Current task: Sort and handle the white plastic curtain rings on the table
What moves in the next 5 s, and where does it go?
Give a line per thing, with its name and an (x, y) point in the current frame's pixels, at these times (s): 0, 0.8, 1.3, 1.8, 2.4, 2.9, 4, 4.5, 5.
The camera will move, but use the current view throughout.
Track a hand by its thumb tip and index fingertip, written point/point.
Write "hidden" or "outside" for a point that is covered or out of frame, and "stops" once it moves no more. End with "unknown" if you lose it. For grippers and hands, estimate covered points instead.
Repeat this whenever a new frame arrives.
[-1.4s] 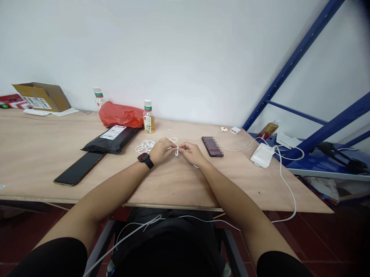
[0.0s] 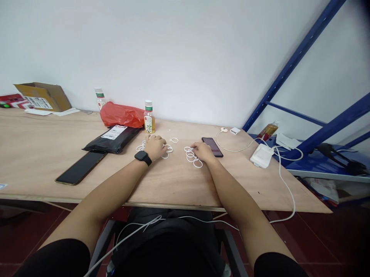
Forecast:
white plastic curtain ring: (188, 149) (177, 151) (176, 151) (177, 152) (169, 146) (173, 152) hidden hidden hidden
white plastic curtain ring: (190, 155) (190, 155) (190, 155) (190, 155) (190, 155) (189, 152) (179, 152) (179, 153) (173, 152)
left hand: (167, 146)/(165, 146) (178, 148)/(179, 149) (177, 147)/(177, 149) (178, 148)/(177, 151) (168, 144)/(166, 146) (173, 146)/(172, 147) (178, 148)/(178, 150) (181, 149)/(178, 152) (170, 146)/(166, 149)
right hand: (194, 149)/(191, 148) (180, 147)/(178, 146) (180, 148)/(177, 147) (180, 148)/(178, 149) (191, 147)/(186, 145) (192, 149)/(191, 150) (179, 147)/(179, 147) (179, 148)/(180, 149) (189, 154)/(189, 153)

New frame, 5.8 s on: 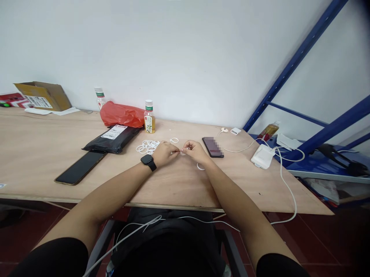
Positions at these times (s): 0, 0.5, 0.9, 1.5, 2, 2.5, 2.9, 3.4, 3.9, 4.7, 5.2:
white plastic curtain ring: (183, 152) (181, 153) (177, 151) (179, 152) (179, 152) (175, 152) (180, 151) (180, 151) hidden hidden hidden
white plastic curtain ring: (200, 167) (200, 167) (200, 167) (200, 167) (200, 167) (200, 167) (201, 165) (192, 164) (184, 155) stops
left hand: (179, 152)/(179, 154) (181, 154)/(181, 153) (176, 147)/(178, 148) (180, 149)/(179, 150) (181, 149)/(179, 151) (175, 147)/(173, 149) (173, 147)/(171, 149) (182, 158)/(182, 154) (181, 152)/(181, 152) (180, 150)/(180, 152) (180, 149)/(179, 151)
right hand: (179, 149)/(184, 150) (178, 150)/(182, 149) (181, 148)/(179, 146) (180, 147)/(180, 147) (180, 148)/(180, 148) (187, 154)/(185, 151) (204, 163)/(201, 158) (188, 160)/(186, 159) (181, 151)/(180, 151) stops

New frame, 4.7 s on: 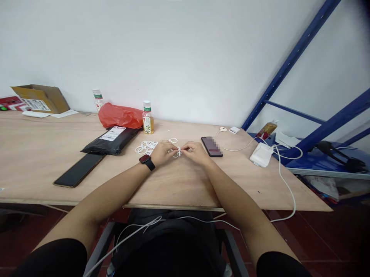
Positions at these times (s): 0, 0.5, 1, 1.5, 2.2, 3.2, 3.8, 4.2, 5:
white plastic curtain ring: (173, 140) (173, 140) (173, 140) (173, 140) (173, 140) hidden (174, 144) (175, 145) (175, 147)
left hand: (179, 150)/(179, 152) (179, 149)/(178, 151) (176, 151)/(175, 146) (176, 154)/(172, 151) (177, 154)/(172, 152) (173, 146)/(173, 147) (171, 142)/(173, 140) (175, 143)/(175, 143) (175, 144)/(174, 146)
right hand: (181, 150)/(180, 151) (181, 149)/(180, 151) (181, 152)/(177, 151) (179, 153)/(176, 146) (174, 146)/(171, 145) (178, 149)/(178, 147) (176, 147)/(174, 148) (176, 144)/(173, 144) (176, 145)/(176, 146)

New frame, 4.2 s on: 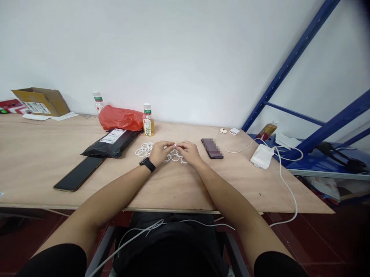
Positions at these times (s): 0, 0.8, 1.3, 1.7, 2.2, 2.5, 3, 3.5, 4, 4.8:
left hand: (175, 145)/(175, 145) (176, 146)/(175, 148) (175, 145)/(175, 147) (175, 146)/(176, 147) (173, 151)/(171, 150) (174, 154)/(171, 150) (175, 153)/(173, 147) (177, 150)/(175, 152) (179, 151)/(176, 154) (175, 158)/(177, 158)
right hand: (176, 146)/(174, 146) (177, 147)/(176, 148) (177, 146)/(176, 146) (179, 145)/(177, 143) (181, 151)/(179, 148) (178, 153)/(177, 151) (179, 150)/(176, 147) (176, 150)/(175, 149) (180, 151)/(178, 151) (182, 151)/(178, 148)

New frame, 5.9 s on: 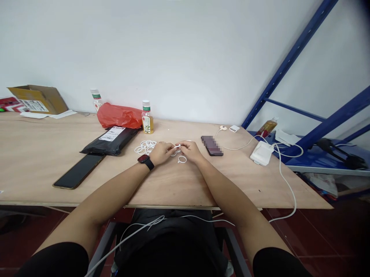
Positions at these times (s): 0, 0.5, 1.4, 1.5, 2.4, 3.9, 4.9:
white plastic curtain ring: (177, 146) (177, 147) (189, 142) (188, 143) hidden (190, 140) (190, 140)
white plastic curtain ring: (182, 159) (182, 159) (182, 159) (182, 159) (176, 149) (178, 148) (186, 142)
left hand: (177, 148)/(174, 152) (177, 148)/(175, 152) (178, 160)/(183, 159) (178, 160)/(182, 161) (176, 148)/(177, 151) (177, 148)/(177, 147) (174, 155)/(174, 155)
right hand: (180, 147)/(174, 145) (180, 147)/(174, 147) (190, 141)/(186, 137) (190, 142)/(185, 138) (178, 149)/(177, 148) (179, 147)/(175, 148) (188, 142)/(183, 138)

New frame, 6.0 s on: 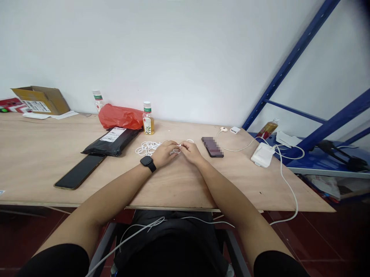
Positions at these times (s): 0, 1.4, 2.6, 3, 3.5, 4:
right hand: (180, 147)/(177, 150) (187, 142)/(186, 138) (181, 147)/(178, 147) (180, 149)/(175, 147) stops

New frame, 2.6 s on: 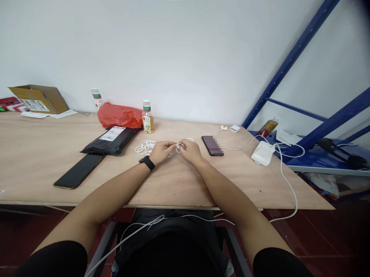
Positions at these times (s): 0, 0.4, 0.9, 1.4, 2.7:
white plastic curtain ring: (178, 147) (177, 147) (177, 148) (178, 148) (186, 143)
left hand: (176, 145)/(177, 145) (175, 146)/(177, 144) (176, 147)/(177, 146) (175, 148)/(176, 147) (168, 151)/(168, 150)
right hand: (181, 146)/(178, 146) (179, 147)/(175, 146) (178, 148)/(176, 147) (178, 148)/(176, 148) (190, 142)/(186, 136)

